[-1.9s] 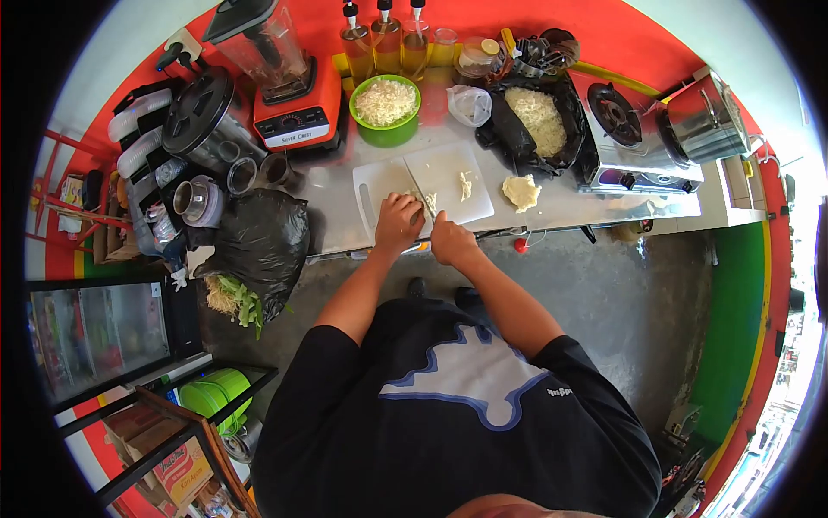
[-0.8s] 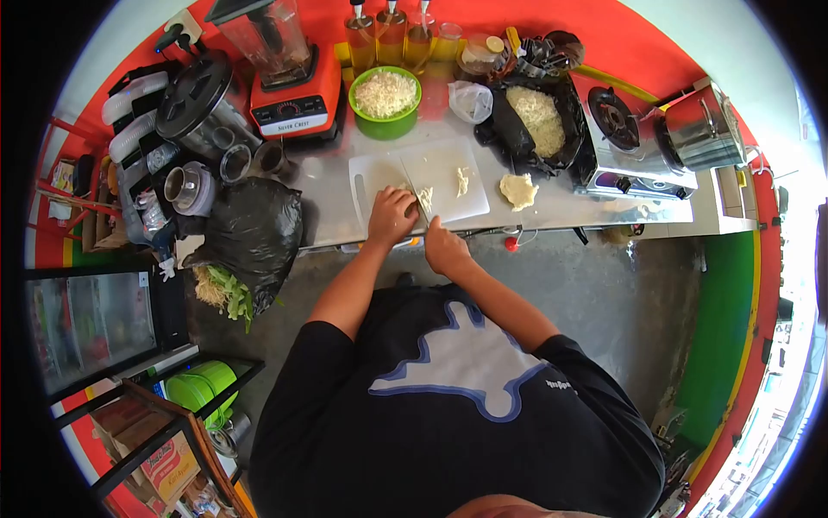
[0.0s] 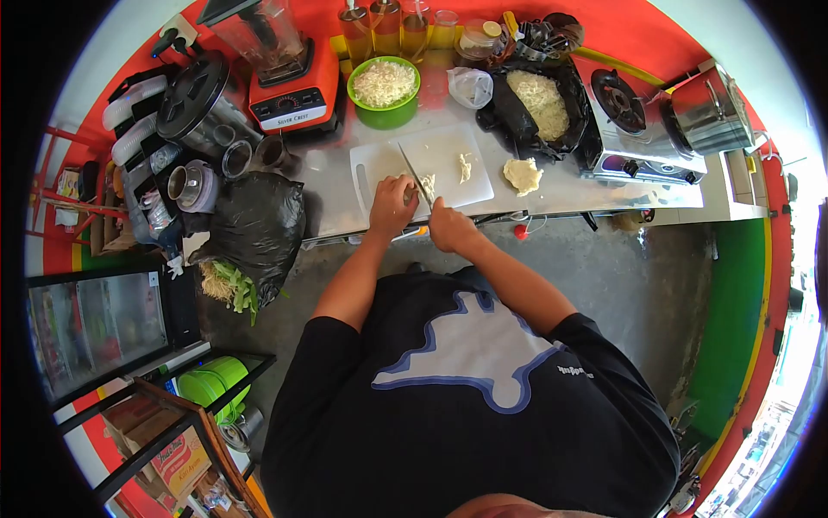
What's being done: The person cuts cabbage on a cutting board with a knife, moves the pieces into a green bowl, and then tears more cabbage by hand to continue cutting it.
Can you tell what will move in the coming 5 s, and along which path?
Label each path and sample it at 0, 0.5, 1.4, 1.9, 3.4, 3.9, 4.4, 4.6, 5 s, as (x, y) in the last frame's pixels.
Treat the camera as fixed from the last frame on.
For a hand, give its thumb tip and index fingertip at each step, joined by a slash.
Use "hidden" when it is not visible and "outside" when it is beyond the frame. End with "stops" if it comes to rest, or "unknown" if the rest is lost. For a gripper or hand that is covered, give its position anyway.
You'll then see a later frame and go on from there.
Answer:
kitchen knife: (419, 183) (419, 181) (411, 182) (447, 175) (422, 203) (411, 195) (394, 177) (417, 166) (430, 173)
cabbage leaf piece: (406, 183) (404, 181) (387, 181) (401, 192) (409, 199) (403, 191) (379, 187) (382, 187) (396, 196)
left hand: (415, 190)/(412, 182) (416, 188)/(413, 181) (395, 192)/(390, 174) (399, 199)/(397, 188) (406, 206)/(402, 200) (402, 200)/(394, 191) (377, 192)/(375, 177) (377, 189)/(369, 173) (390, 193)/(371, 171)
right hand: (440, 222)/(443, 210) (440, 215)/(444, 206) (425, 215)/(435, 208) (455, 205)/(466, 201) (448, 220)/(447, 212) (439, 218)/(438, 207) (423, 207)/(426, 193) (436, 202)/(442, 189) (450, 211)/(455, 199)

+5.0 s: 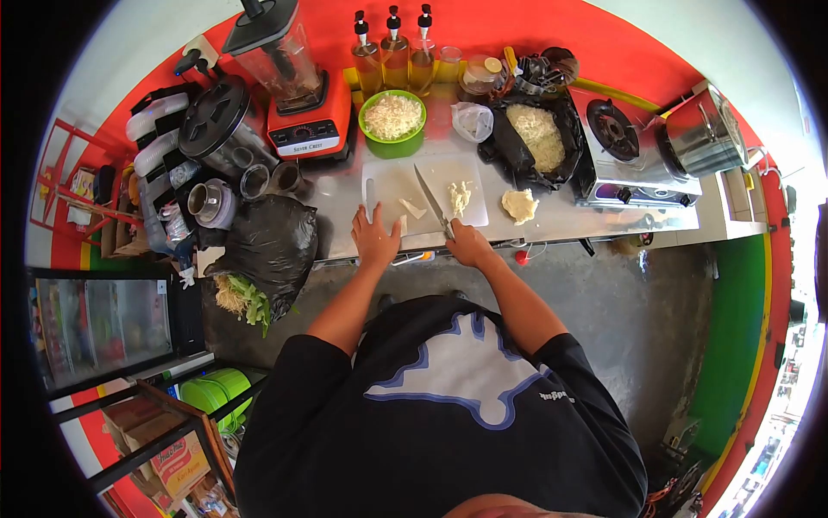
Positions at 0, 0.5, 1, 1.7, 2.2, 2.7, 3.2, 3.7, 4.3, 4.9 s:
kitchen knife: (433, 203) (423, 195) (445, 214) (448, 214) (434, 211) (431, 211) (429, 212) (444, 201) (436, 209) (432, 209)
cabbage leaf piece: (402, 224) (392, 222) (417, 212) (417, 218) (425, 216) (426, 217) (426, 218) (415, 215) (429, 217) (430, 216)
left hand: (396, 220)/(380, 200) (394, 222)/(387, 213) (422, 209)/(424, 206) (419, 217)/(420, 212) (424, 215)/(427, 216) (425, 215)/(425, 215) (424, 217)/(425, 218) (417, 217)/(416, 213) (429, 214)/(429, 214) (428, 218)/(429, 218)
right hand: (451, 238)/(457, 227) (431, 228)/(440, 218) (460, 248)/(468, 236) (459, 250)/(467, 239) (449, 240)/(453, 233) (446, 246)/(450, 235) (443, 244)/(446, 231) (458, 236)/(463, 228) (447, 247)/(453, 237) (446, 246)/(451, 235)

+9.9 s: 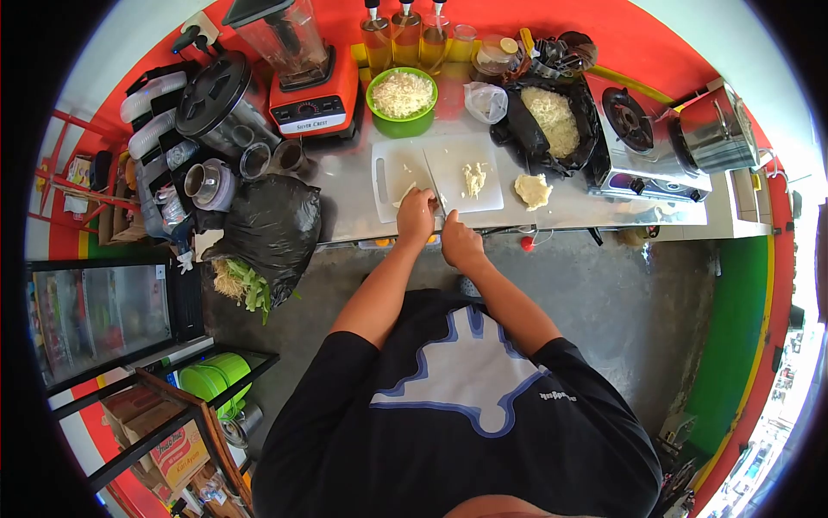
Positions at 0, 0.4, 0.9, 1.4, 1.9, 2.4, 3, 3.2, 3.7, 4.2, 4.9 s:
kitchen knife: (437, 193) (436, 190) (435, 196) (453, 187) (435, 189) (432, 186) (432, 190) (432, 190) (431, 190) (433, 196) (449, 190)
right hand: (451, 233)/(456, 221) (450, 230)/(454, 218) (449, 234)/(454, 222) (465, 219)/(470, 211) (451, 224)/(456, 215) (443, 216)/(448, 207) (445, 224)/(450, 213) unknown

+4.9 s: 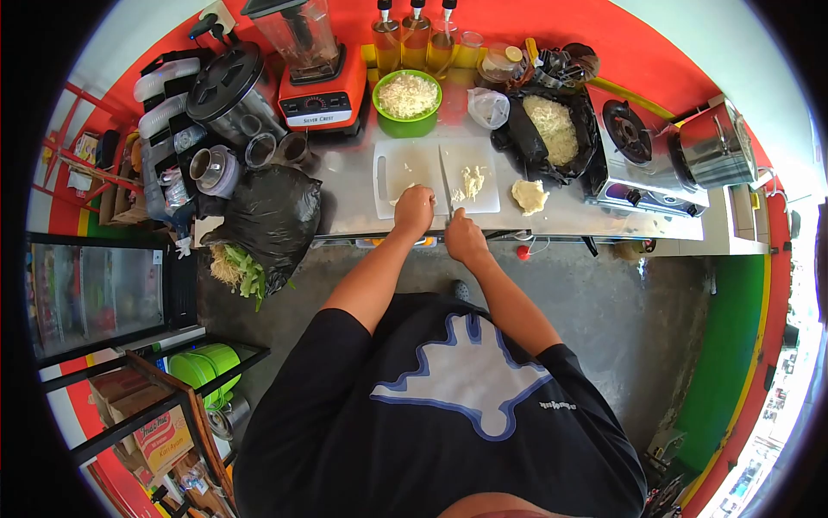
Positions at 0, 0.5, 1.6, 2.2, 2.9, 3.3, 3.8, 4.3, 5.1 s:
kitchen knife: (448, 190) (436, 196) (433, 193) stops
cabbage leaf piece: (431, 198) (432, 200) (426, 200) (429, 206) (429, 206) (426, 205) (425, 205) (425, 206) (404, 201)
left hand: (431, 198)/(431, 197) (429, 201)/(430, 201) (429, 200)/(427, 199) (429, 203)/(428, 203) (429, 204)/(428, 204) (428, 202)/(427, 201) (427, 202)/(427, 201) (426, 202)/(427, 201) (404, 198)/(408, 182)

